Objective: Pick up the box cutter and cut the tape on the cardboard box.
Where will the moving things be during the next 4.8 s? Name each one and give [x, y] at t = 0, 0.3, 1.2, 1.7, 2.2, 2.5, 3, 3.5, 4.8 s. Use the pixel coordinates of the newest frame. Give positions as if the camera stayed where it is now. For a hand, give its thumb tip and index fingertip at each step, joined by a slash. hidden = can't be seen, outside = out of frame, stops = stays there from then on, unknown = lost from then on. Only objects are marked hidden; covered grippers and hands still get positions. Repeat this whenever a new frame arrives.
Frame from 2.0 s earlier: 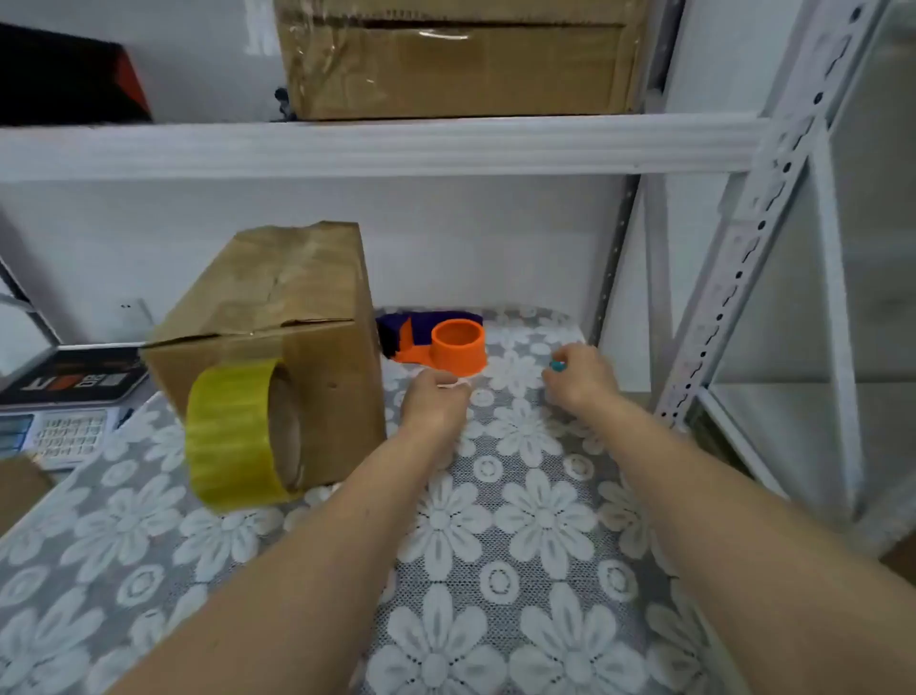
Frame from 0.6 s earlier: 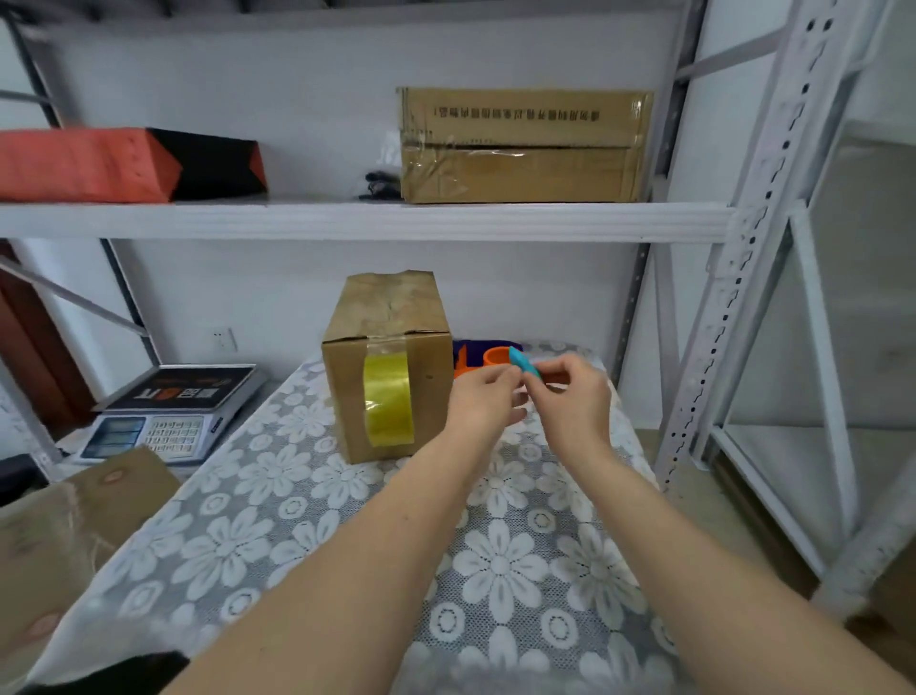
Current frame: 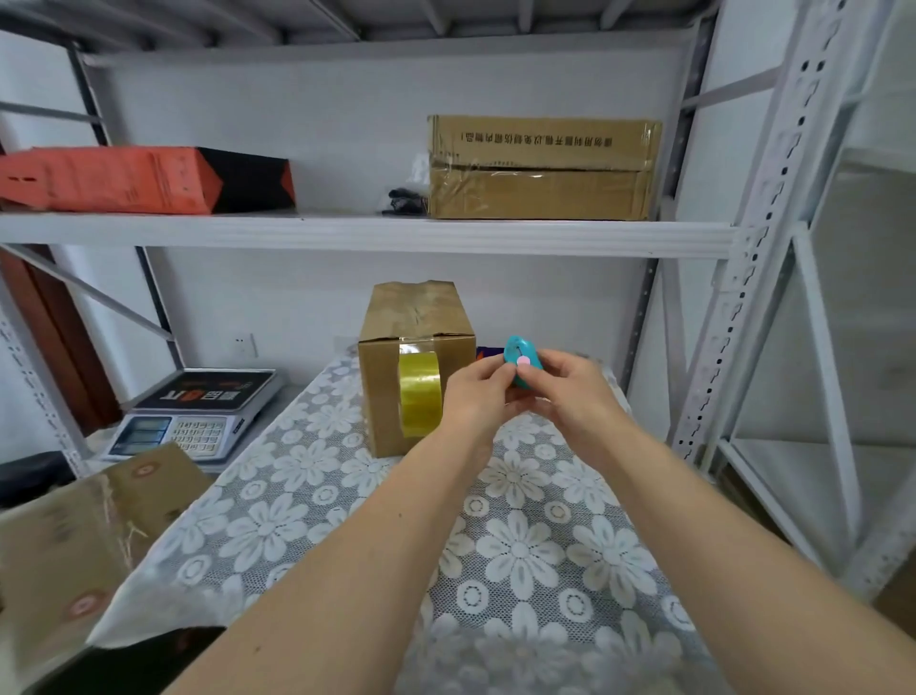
small teal box cutter: [522, 360] [520, 356] [470, 355] [436, 330] [420, 340] [416, 341] [413, 345] [411, 346] [404, 344]
left hand: [512, 369]/[525, 361] [501, 358]/[497, 353] [406, 356]/[415, 372] [418, 360]/[420, 363] [438, 368]/[417, 366] [443, 366]/[410, 365] [442, 361]/[423, 363] [444, 365]/[429, 367] [445, 362]/[409, 358]
right hand: [518, 366]/[506, 361] [516, 359]/[502, 360] [470, 355]/[457, 362] [435, 330]/[446, 342] [419, 339]/[429, 347] [417, 341]/[427, 346] [417, 342]/[424, 346] [413, 345]/[423, 348] [406, 342]/[417, 342]

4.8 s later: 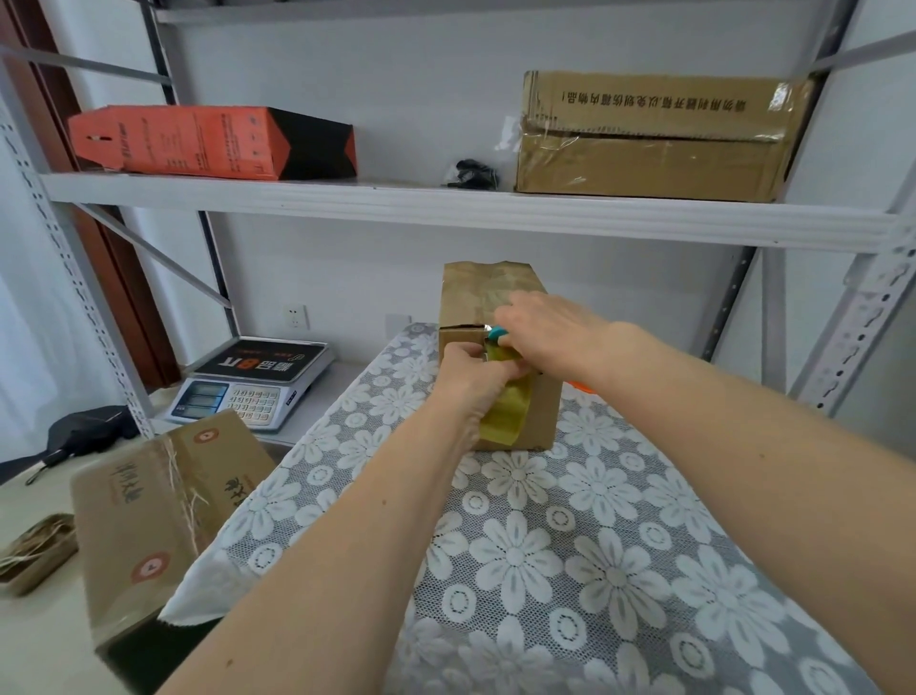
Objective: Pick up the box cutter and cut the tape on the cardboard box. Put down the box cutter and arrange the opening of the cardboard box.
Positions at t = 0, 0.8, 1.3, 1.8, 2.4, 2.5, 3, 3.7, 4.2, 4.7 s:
small teal box cutter: [497, 334] [545, 342] [571, 397] [572, 495] stops
yellow tape roll: [505, 404] [504, 404] [496, 402] [455, 467] [466, 484] stops
left hand: [547, 359]/[495, 348] [538, 375]/[506, 365] [521, 396]/[493, 379] [513, 483]/[501, 449] [499, 368]/[481, 332] [487, 361]/[479, 306] [462, 357]/[479, 304] [456, 356]/[478, 309] [501, 332]/[481, 313] [493, 329]/[481, 312]
right hand: [496, 331]/[506, 332] [559, 340]/[561, 343] [566, 403]/[566, 413] [565, 470]/[566, 472] [548, 405]/[541, 399] [549, 381]/[541, 374] [497, 308]/[498, 303] [492, 339]/[496, 304] [523, 347]/[512, 311] [511, 339]/[513, 308]

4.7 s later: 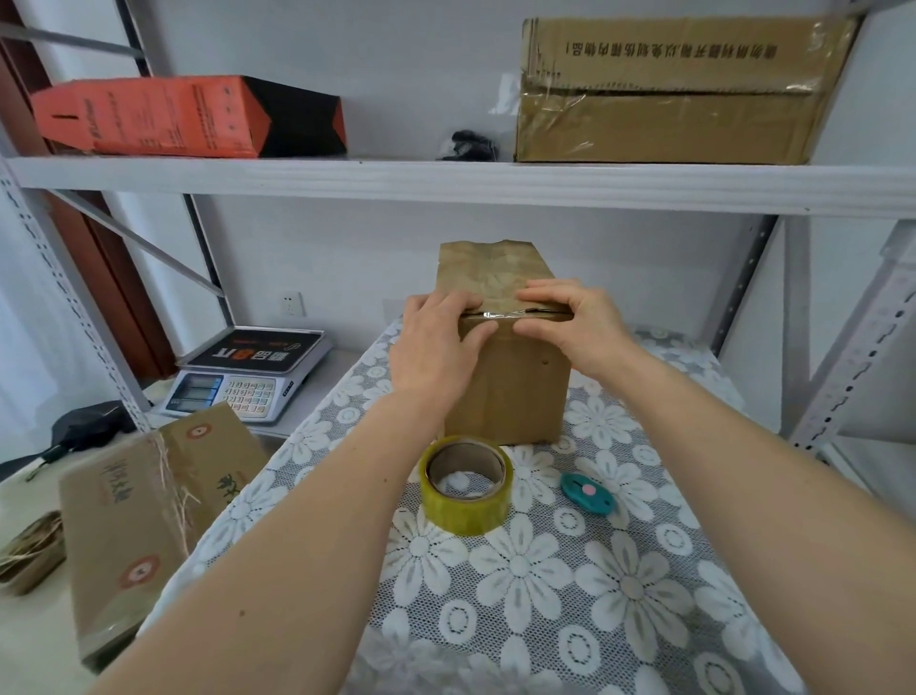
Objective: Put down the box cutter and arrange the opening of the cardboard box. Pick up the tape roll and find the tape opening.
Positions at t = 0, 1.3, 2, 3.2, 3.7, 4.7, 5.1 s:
yellow tape roll: [465, 484] [465, 484] [465, 484] [465, 484] [461, 483] [505, 442] [507, 438]
left hand: [492, 316]/[479, 296] [482, 318]/[485, 302] [482, 302]/[502, 286] [472, 421]/[449, 439] [419, 431]/[427, 447] [542, 494]/[474, 389] [540, 488]/[498, 383]
right hand: [513, 326]/[514, 291] [523, 321]/[518, 309] [526, 301]/[502, 284] [562, 370]/[572, 348] [484, 520]/[466, 490] [511, 429]/[498, 429] [517, 401]/[488, 410]

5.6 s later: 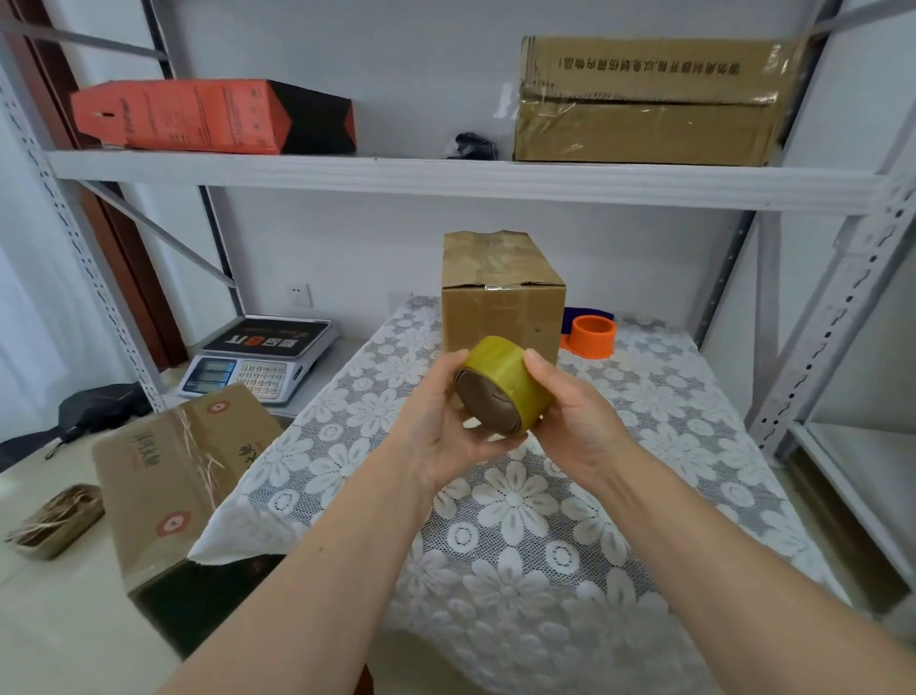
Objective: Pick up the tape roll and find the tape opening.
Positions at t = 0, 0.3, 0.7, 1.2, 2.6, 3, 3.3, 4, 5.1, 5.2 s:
yellow tape roll: [502, 385] [498, 369] [496, 359] [481, 365] [483, 366] [492, 353] [510, 359] [500, 361] [500, 377] [500, 372]
left hand: [483, 355]/[500, 370] [506, 361]/[485, 321] [511, 345]/[480, 312] [446, 337]/[463, 348] [472, 353]/[474, 340] [483, 350]/[494, 343] [501, 379]/[498, 356] [488, 362]/[491, 358] [487, 395]/[494, 340] [483, 380]/[467, 340]
right hand: [520, 355]/[493, 363] [518, 349]/[503, 357] [518, 334]/[500, 350] [502, 369]/[490, 356] [491, 365]/[478, 366] [488, 373]/[495, 368] [523, 343]/[508, 367] [501, 352]/[492, 367] [470, 382]/[497, 384] [483, 361]/[506, 372]

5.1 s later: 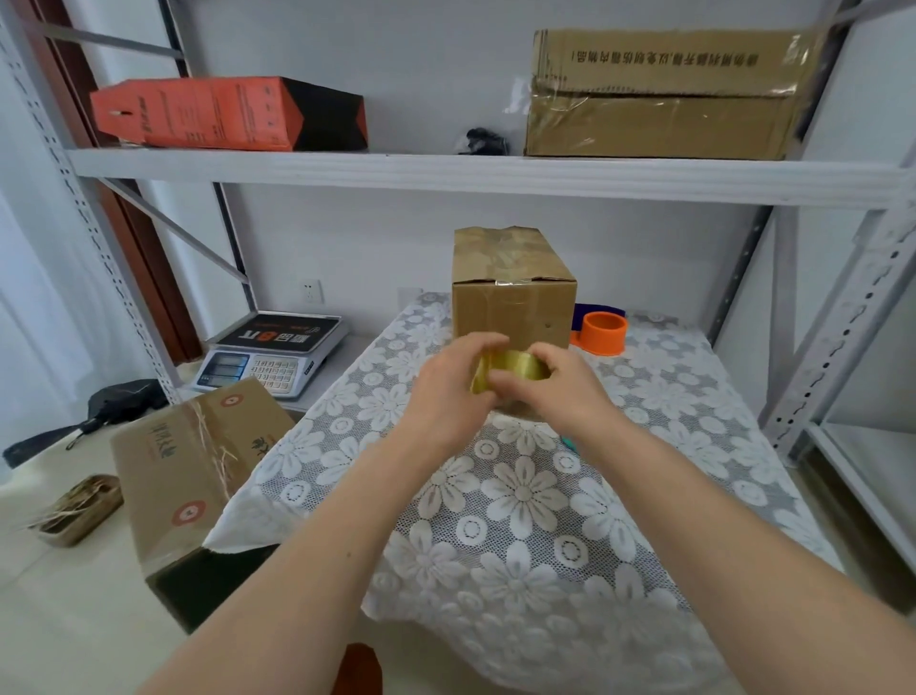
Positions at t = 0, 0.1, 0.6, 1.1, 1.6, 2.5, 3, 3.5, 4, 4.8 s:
yellow tape roll: [510, 373] [510, 367] [509, 359] [522, 361] [522, 358] [518, 358] [518, 356] [514, 355] [518, 350] [506, 351]
left hand: [496, 390]/[504, 335] [493, 375]/[477, 335] [506, 367]/[505, 353] [508, 367]/[514, 351] [517, 371]/[525, 348] [516, 368]/[523, 355] [512, 373]/[524, 351] [512, 367]/[521, 356] [508, 364]/[513, 346] [494, 360]/[499, 358]
right hand: [480, 376]/[506, 379] [493, 356]/[516, 367] [523, 339]/[506, 356] [519, 337]/[513, 345] [524, 331]/[516, 339] [520, 335]/[512, 345] [521, 332]/[514, 344] [515, 333]/[514, 346] [520, 327]/[511, 340] [505, 329]/[501, 343]

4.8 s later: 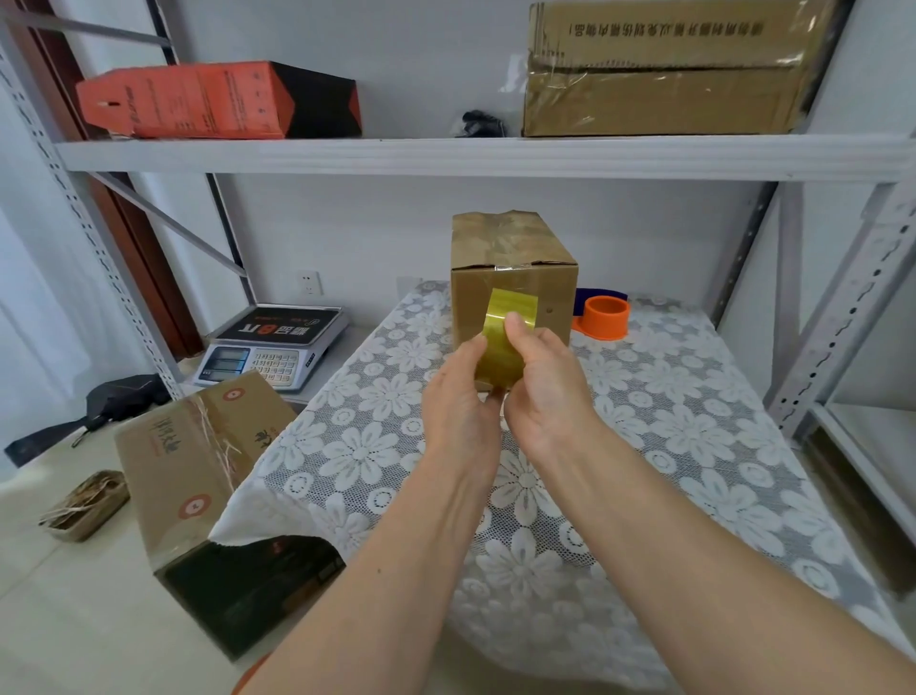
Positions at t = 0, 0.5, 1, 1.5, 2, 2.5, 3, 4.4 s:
yellow tape roll: [507, 337] [509, 337] [509, 342] [506, 340] [466, 349] [460, 341] [465, 343] [472, 347]
left hand: [495, 346]/[500, 344] [498, 351]/[508, 334] [498, 351]/[509, 342] [481, 362]/[507, 344] [482, 357]/[480, 358] stops
right hand: [505, 315]/[501, 328] [508, 314]/[504, 328] [506, 315]/[508, 334] [507, 316]/[502, 334] [498, 345]/[497, 347] [489, 361]/[493, 360] [498, 358]/[497, 372] [516, 356]/[519, 365]

